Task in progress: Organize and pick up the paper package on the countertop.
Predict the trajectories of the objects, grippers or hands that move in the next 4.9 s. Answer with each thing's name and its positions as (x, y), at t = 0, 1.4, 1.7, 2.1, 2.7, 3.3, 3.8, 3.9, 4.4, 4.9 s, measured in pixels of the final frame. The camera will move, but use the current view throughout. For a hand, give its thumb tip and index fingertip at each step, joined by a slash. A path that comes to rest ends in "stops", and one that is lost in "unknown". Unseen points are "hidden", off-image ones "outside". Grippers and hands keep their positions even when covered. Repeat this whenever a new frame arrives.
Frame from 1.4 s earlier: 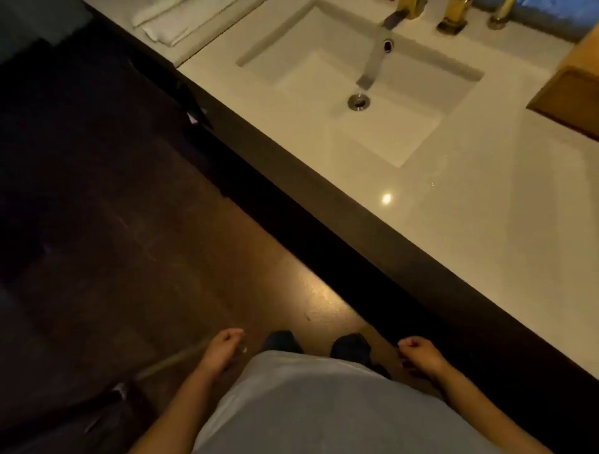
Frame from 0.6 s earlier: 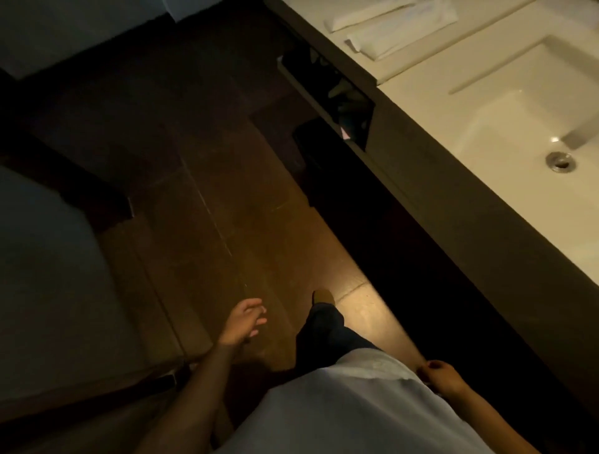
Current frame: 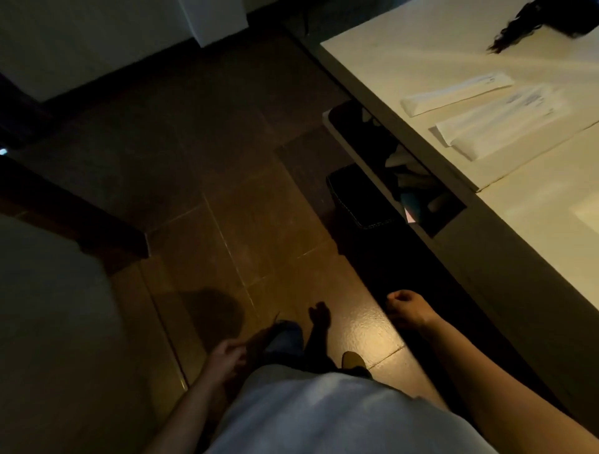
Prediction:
white paper toothbrush package: (457, 94) (457, 94) (457, 94) (460, 90) (480, 66) (489, 106) (492, 110) (492, 108) (489, 116) (488, 115)
white paper toothbrush package: (524, 128) (524, 128) (524, 128) (521, 130) (523, 138) (516, 141) hidden hidden hidden hidden
left hand: (243, 350)/(244, 345) (328, 187)/(328, 188) (408, 105)/(416, 109) (453, 86)/(443, 91) (469, 75)/(471, 76) (483, 104)/(478, 110) (485, 115)/(466, 117) (482, 113)/(470, 118) (479, 116)/(482, 118) (479, 118)/(480, 121)
right hand: (388, 302)/(387, 303) (416, 231)/(418, 230) (474, 133)/(482, 130) (490, 123)/(513, 133) (508, 130)/(517, 141) (508, 129)/(512, 141) (492, 118)/(511, 132) (491, 117)/(511, 130) (489, 128)/(505, 136) (489, 122)/(503, 134)

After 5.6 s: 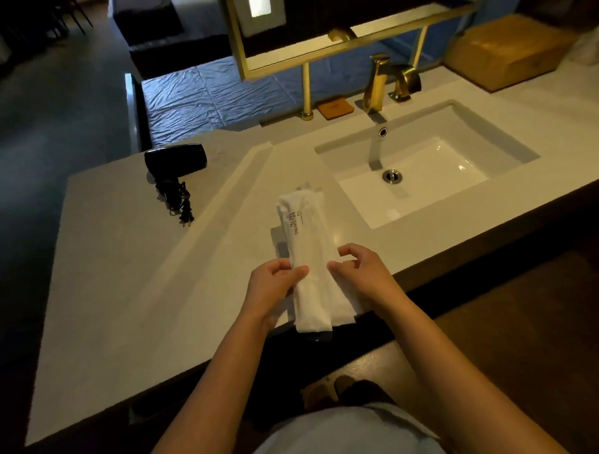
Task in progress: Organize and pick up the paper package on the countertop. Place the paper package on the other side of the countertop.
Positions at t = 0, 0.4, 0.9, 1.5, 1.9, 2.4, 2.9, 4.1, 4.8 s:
white paper toothbrush package: (307, 262) (383, 304) (470, 398) (564, 348) outside outside outside outside outside
white paper toothbrush package: (299, 265) (398, 316) (519, 428) outside outside outside outside outside outside
white paper toothbrush package: (323, 259) (448, 323) outside outside outside outside outside outside outside
white paper toothbrush package: (332, 259) (459, 326) outside outside outside outside outside outside outside
left hand: (305, 269)/(304, 269) (386, 315)/(382, 308) (469, 412)/(465, 403) (569, 357)/(565, 348) outside outside outside outside outside
right hand: (327, 260)/(331, 259) (463, 342)/(464, 337) outside outside outside outside outside outside outside

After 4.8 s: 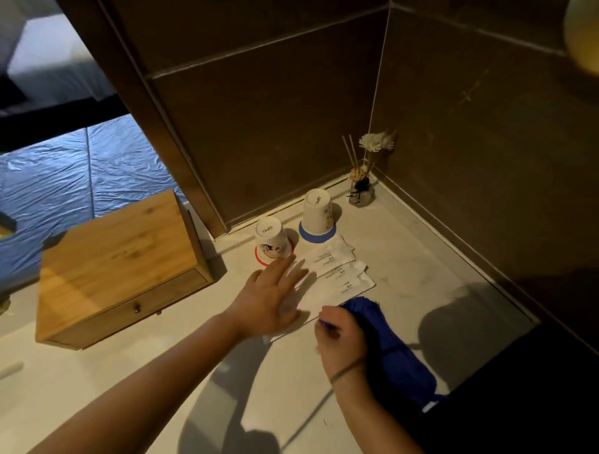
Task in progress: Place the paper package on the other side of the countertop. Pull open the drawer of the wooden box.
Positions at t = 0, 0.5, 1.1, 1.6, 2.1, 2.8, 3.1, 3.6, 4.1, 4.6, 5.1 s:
white paper toothbrush package: (323, 292) (319, 285) (315, 282) stops
wooden box drawer: (136, 307) (136, 307) (136, 307) (139, 306) (144, 312) (144, 333) (148, 343) (153, 360) (146, 360) stops
left hand: (308, 314)/(307, 265) (302, 319)/(302, 279) (199, 325)/(205, 302) (104, 275)/(108, 247) stops
right hand: (317, 323)/(318, 307) (309, 305)/(317, 269) (246, 313)/(250, 287) (130, 302)/(146, 314) (139, 319)/(129, 336) (146, 359)/(134, 377) (152, 383)/(141, 402) (166, 410)/(151, 435) (163, 407)/(146, 439) (281, 291)/(282, 273) (309, 269)/(299, 248)

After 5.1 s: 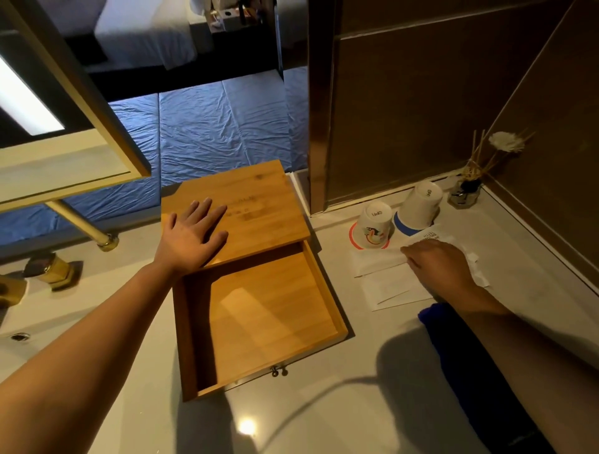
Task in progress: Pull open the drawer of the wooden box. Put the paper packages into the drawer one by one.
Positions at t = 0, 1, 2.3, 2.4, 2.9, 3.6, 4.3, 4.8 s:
white paper toothbrush package: (398, 253) (248, 285) (240, 274) stops
white paper toothbrush package: (402, 262) (402, 262) (402, 262) (402, 262) (402, 262) (398, 247) (249, 298) (251, 296)
right hand: (412, 262)/(402, 239) (268, 308)/(259, 293) (289, 283)/(290, 275) (353, 273)/(353, 269) (412, 260)/(399, 243) (404, 250)/(405, 242) (262, 323)/(253, 313) (239, 326)/(244, 289)

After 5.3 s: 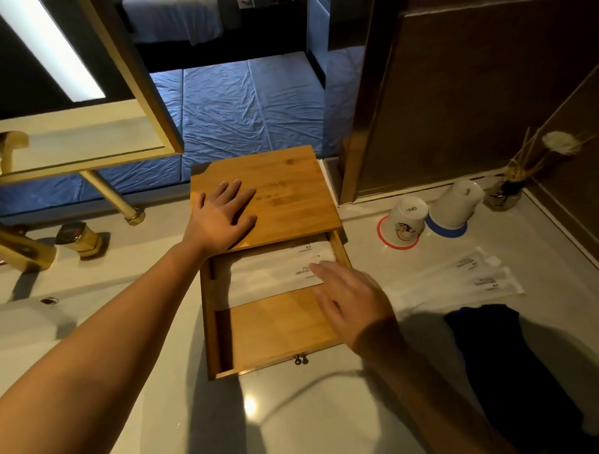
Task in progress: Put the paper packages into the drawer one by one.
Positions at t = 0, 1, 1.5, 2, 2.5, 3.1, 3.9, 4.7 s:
white paper toothbrush package: (440, 278) (440, 284) (320, 255) (285, 299) (281, 299) stops
white paper toothbrush package: (461, 293) (461, 293) (461, 293) (461, 293) (461, 293) (461, 293) (460, 295) (268, 325)
right hand: (312, 286)/(308, 262) (441, 270)/(435, 265) (343, 266)/(342, 256) (304, 331)/(292, 317) (264, 333)/(266, 298) (325, 296)/(320, 286) (442, 297)/(435, 293) (250, 334)/(244, 329)

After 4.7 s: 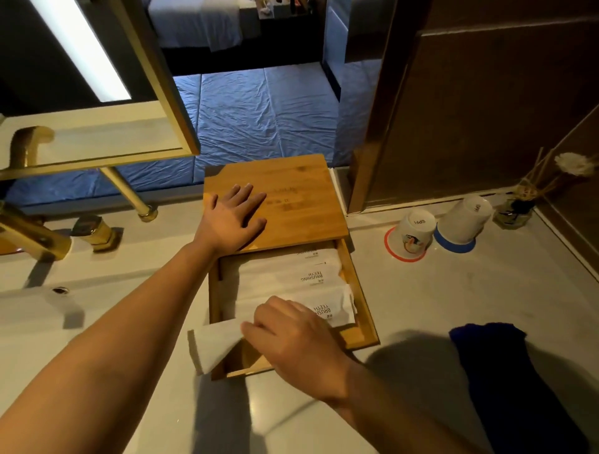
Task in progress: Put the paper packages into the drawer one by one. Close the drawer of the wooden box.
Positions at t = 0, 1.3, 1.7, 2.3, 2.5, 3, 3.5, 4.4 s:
white paper toothbrush package: (273, 328) (293, 339) (292, 339) (294, 332) stops
wooden box drawer: (288, 309) (288, 309) (288, 309) (288, 309) (288, 309) (288, 300) (287, 300) (282, 274)
right hand: (255, 335)/(248, 330) (271, 338)/(271, 309) (274, 354)/(270, 311) (302, 365)/(287, 374) (294, 361)/(283, 371) (289, 348)/(281, 363) (290, 349)/(287, 367) (282, 300)/(271, 309)

